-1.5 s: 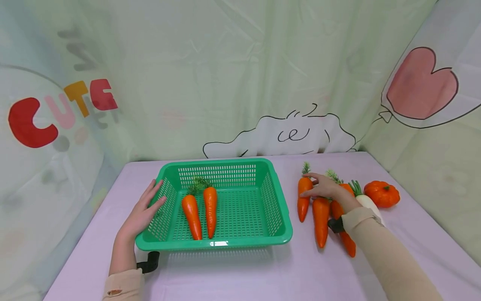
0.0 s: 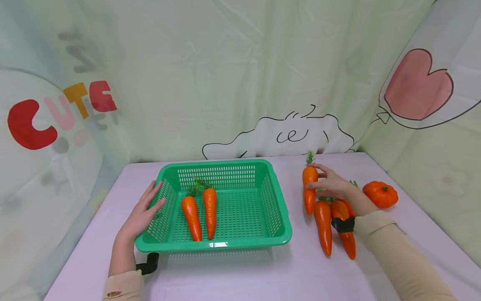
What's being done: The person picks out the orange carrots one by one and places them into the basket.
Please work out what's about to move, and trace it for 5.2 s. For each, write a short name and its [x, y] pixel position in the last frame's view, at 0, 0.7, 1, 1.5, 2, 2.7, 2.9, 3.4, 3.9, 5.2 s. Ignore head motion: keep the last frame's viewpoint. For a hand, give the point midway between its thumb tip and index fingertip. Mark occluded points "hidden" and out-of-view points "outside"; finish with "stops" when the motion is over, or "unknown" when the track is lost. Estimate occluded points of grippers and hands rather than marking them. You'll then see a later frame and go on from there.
orange toy carrot: [310, 187] [307, 183] [303, 180] [289, 176] [274, 176] [250, 177] [245, 177] [234, 185] [229, 191] [221, 208]
right hand: [318, 175] [316, 169] [311, 166] [297, 162] [281, 160] [257, 162] [252, 164] [241, 171] [234, 178] [228, 196]

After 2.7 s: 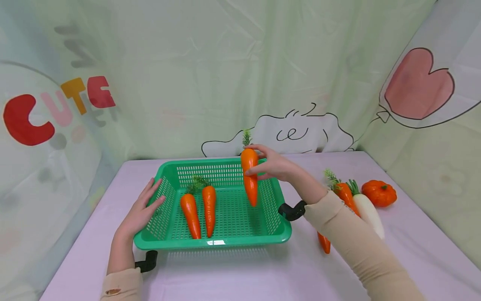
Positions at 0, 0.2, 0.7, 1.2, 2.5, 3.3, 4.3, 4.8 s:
orange toy carrot: [250, 175] [245, 176] [234, 183] [229, 189] [221, 206] stops
right hand: [257, 160] [252, 162] [241, 169] [234, 177] [228, 195] [223, 192] [234, 180] [250, 172]

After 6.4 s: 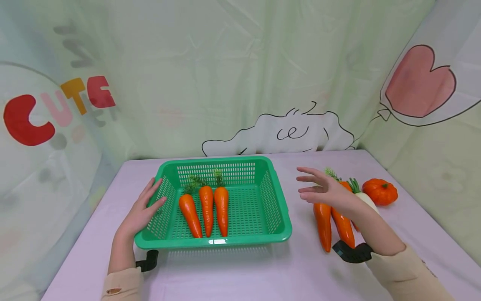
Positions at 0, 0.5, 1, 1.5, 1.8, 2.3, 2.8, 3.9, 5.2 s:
orange toy carrot: [323, 222] [323, 222] [323, 222] [323, 222] [323, 222] [318, 221] [313, 220] [312, 210] [295, 188]
right hand: [308, 180] [326, 184] [335, 191] [334, 199] [332, 202] [326, 206] [322, 206] [323, 197] [311, 173]

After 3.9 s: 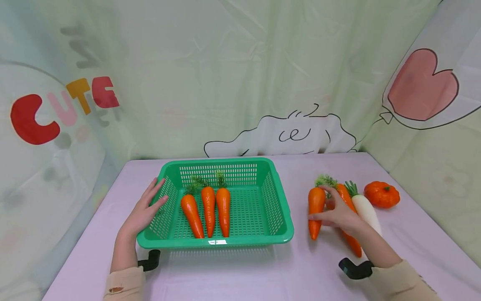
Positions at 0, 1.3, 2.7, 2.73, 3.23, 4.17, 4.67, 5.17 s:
orange toy carrot: [316, 211] [304, 189] [261, 173] [261, 174] [249, 178] [241, 190] [239, 195] [239, 204]
right hand: [325, 199] [313, 174] [270, 162] [269, 162] [256, 167] [247, 181] [245, 187] [245, 195]

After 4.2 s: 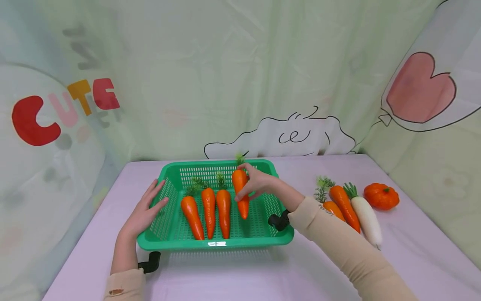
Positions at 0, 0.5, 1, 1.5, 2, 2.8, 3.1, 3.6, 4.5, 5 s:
orange toy carrot: [241, 191] [239, 196] [239, 205] [235, 210] stops
right hand: [247, 182] [246, 189] [245, 197] [245, 197] [246, 193] [255, 180] [263, 179] [287, 177] [318, 178] [331, 182]

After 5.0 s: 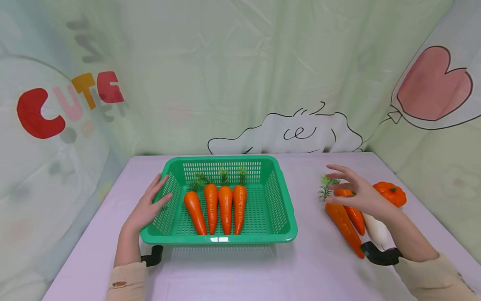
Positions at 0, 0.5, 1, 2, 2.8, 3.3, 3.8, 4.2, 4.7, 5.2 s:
orange toy carrot: [343, 225] [343, 225] [343, 225] [340, 225] [336, 228] [336, 227] [335, 216] [331, 205] [313, 191] [292, 182]
right hand: [337, 180] [349, 187] [352, 195] [346, 209] [341, 215] [342, 213] [342, 201] [339, 190] [323, 176] [300, 167]

